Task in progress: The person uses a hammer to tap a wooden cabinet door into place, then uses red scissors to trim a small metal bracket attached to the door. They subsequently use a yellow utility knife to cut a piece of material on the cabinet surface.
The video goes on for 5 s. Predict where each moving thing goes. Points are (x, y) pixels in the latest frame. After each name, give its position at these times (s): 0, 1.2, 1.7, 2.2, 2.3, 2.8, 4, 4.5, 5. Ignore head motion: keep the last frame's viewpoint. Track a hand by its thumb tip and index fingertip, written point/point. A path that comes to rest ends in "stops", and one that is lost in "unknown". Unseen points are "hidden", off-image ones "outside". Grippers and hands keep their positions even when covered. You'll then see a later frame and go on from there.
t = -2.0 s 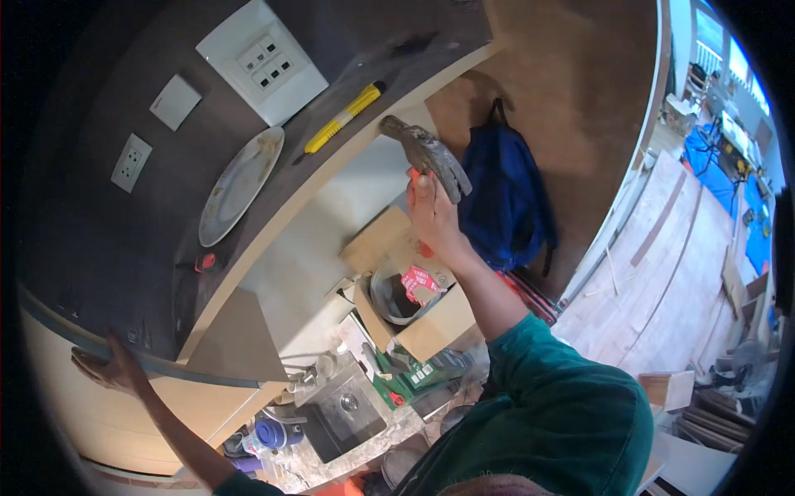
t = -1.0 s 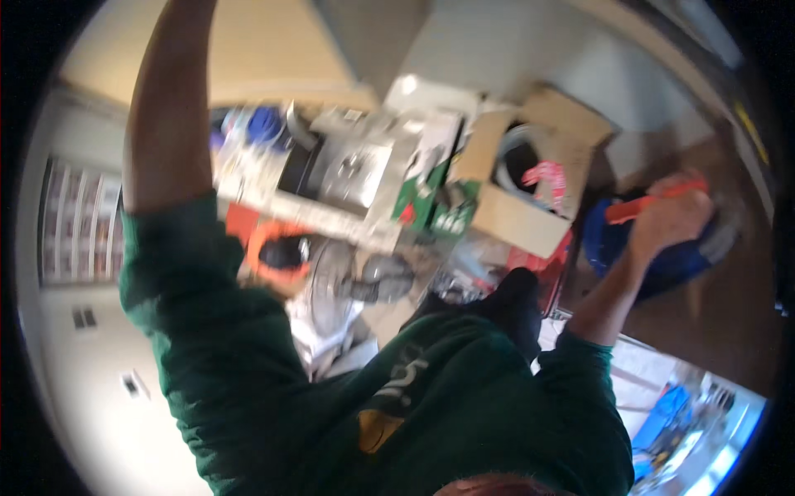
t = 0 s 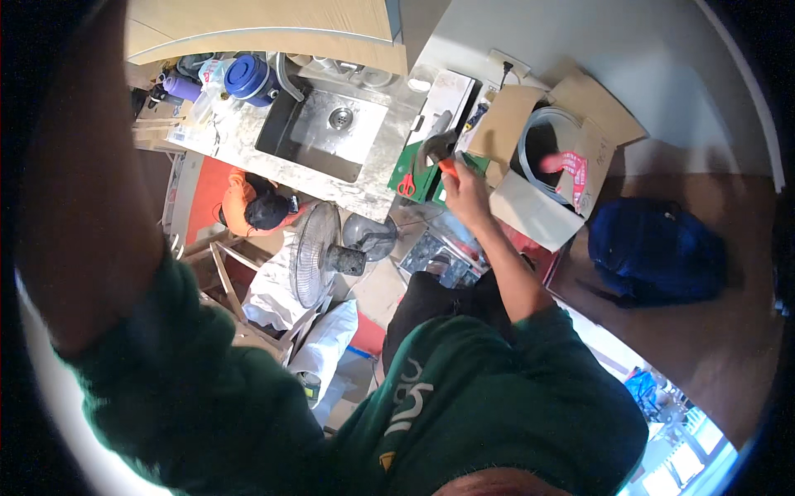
red-handled scissors: (407, 180) (404, 188) (395, 206) (509, 288) (538, 298) (544, 313) (715, 347) (729, 343) (734, 341)
right hand: (445, 174)/(448, 163) (405, 195)/(407, 184) (390, 224)/(390, 221) (497, 302)/(503, 287) (527, 304)/(534, 292) (534, 314)/(537, 311) (696, 351)/(711, 330) (716, 345)/(729, 318) (718, 337)/(735, 324)

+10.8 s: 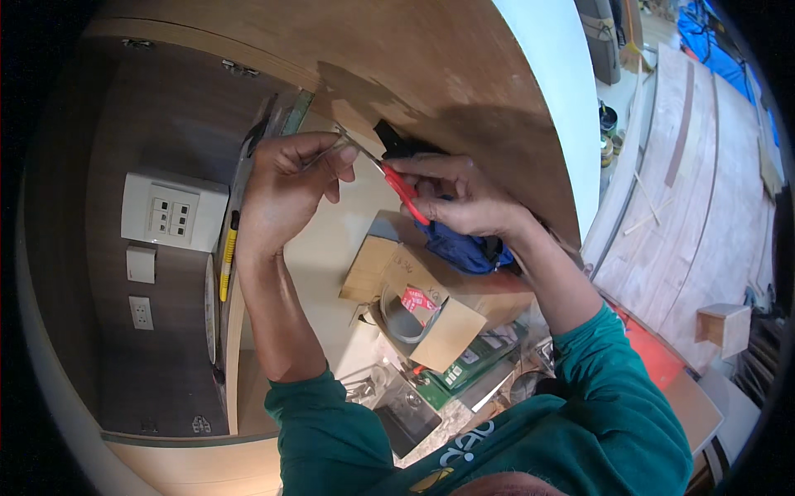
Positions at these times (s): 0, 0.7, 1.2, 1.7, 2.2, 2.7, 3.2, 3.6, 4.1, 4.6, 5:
red-handled scissors: (385, 169) (386, 170) (385, 167) (389, 168) (384, 165) (385, 164) (384, 164) (383, 163) (383, 164) (474, 244) (550, 324)
long beige edge banding strip: (235, 310) (237, 307) (237, 306) (239, 302) (239, 301) (238, 302) (239, 304) (238, 302) (240, 289) (238, 289) (243, 277)
left hand: (352, 147)/(353, 165) (355, 149)/(357, 160) (356, 147)/(357, 163) (360, 151)/(358, 165) (356, 151)/(357, 168) (358, 151)/(361, 164) (359, 153)/(363, 162) (359, 151)/(359, 166) (367, 159)/(371, 166) (336, 133)/(343, 129) (314, 118)/(311, 90)
right hand: (409, 212)/(384, 167) (411, 209)/(386, 168) (409, 205)/(385, 165) (413, 207)/(388, 164) (407, 213)/(385, 161) (411, 203)/(385, 162) (404, 209)/(385, 163) (405, 211)/(385, 164) (406, 196)/(383, 163) (480, 271)/(476, 240) (553, 331)/(553, 323)

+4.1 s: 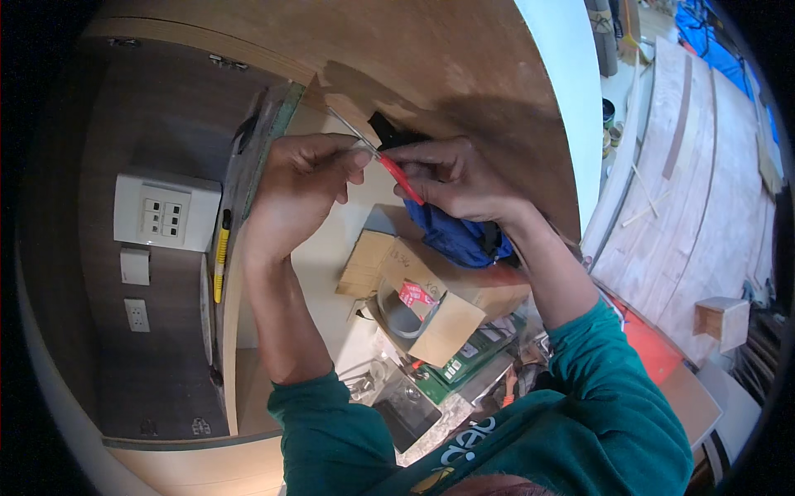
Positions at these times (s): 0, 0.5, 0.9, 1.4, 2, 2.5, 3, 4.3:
red-handled scissors: (379, 157) (474, 238) (550, 318) (556, 304) (543, 306) (579, 303) (569, 303) (562, 295)
long beige edge banding strip: (234, 291) (231, 292) (236, 278) (236, 264) (245, 254) (239, 234) (238, 266) (242, 261)
left hand: (363, 152)/(366, 160) (330, 126)/(337, 122) (307, 111)/(303, 82) (275, 135)/(260, 119) (271, 141)/(256, 117) (280, 127)/(270, 121) (280, 137)/(262, 131) (276, 139)/(252, 124)
right hand: (404, 191)/(380, 157) (480, 266)/(476, 235) (553, 325)/(552, 317) (555, 315)/(558, 304) (545, 321)/(549, 305) (578, 316)/(583, 307) (571, 313)/(576, 305) (563, 308)/(571, 299)

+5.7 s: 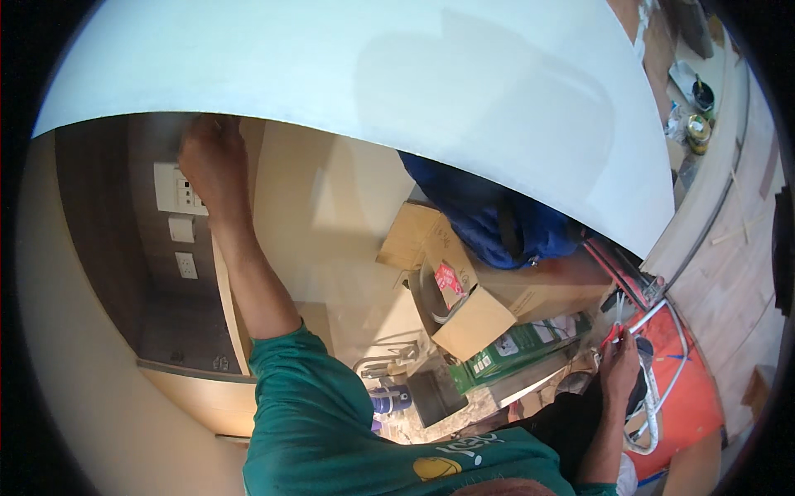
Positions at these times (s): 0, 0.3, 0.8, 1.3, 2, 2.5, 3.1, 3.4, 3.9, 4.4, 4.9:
red-handled scissors: (615, 329) (619, 328) (616, 328) (335, 163) (259, 166) (267, 161) (273, 156) (274, 156) stops
long beige edge banding strip: (224, 273) (219, 252) (206, 253) (202, 294) (200, 287) (193, 281) stops
left hand: (232, 112)/(223, 122) (243, 103)/(225, 99) (246, 111)/(225, 99) (207, 158)/(232, 141) (194, 173)/(217, 156) (192, 178)/(210, 155) (199, 173)/(220, 168) (197, 175)/(216, 174) (201, 175)/(218, 155) (205, 170)/(223, 155) (207, 170)/(225, 167)
right hand: (611, 344)/(626, 327) (613, 342)/(627, 327) (611, 345)/(619, 323) (337, 225)/(337, 160) (269, 230)/(270, 138) (284, 225)/(274, 134) (294, 223)/(285, 137) (291, 224)/(289, 137) (296, 225)/(287, 142) (297, 218)/(293, 143) (294, 218)/(288, 149)

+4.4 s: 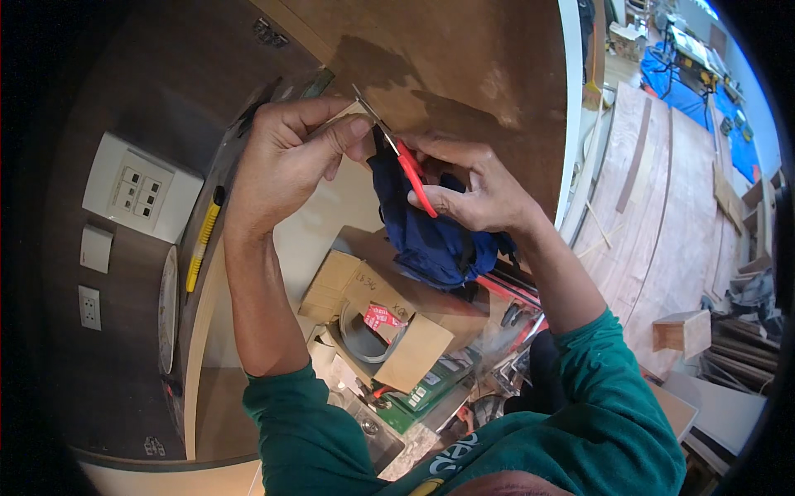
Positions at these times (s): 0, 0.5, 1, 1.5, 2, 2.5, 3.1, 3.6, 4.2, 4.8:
red-handled scissors: (397, 151) (399, 152) (400, 154) (401, 155) (398, 153) (401, 158) (400, 155) (400, 148) (398, 149) (504, 294)
long beige edge banding strip: (210, 285) (211, 282) (212, 283) (212, 284) (213, 284) (216, 284) (214, 283) (215, 280) (212, 285) (222, 267)
left hand: (366, 123)/(373, 122) (367, 125)/(371, 133) (369, 127)/(370, 138) (371, 133)/(376, 144) (373, 133)/(379, 141) (375, 141)/(379, 150) (378, 141)/(381, 150) (374, 134)/(381, 144) (377, 137)/(374, 158) (337, 141)/(329, 90)
right hand: (413, 201)/(405, 144) (418, 199)/(402, 147) (420, 196)/(401, 151) (420, 203)/(404, 153) (416, 203)/(405, 151) (424, 205)/(408, 154) (421, 204)/(407, 149) (427, 191)/(406, 146) (419, 194)/(403, 144) (512, 314)/(508, 292)

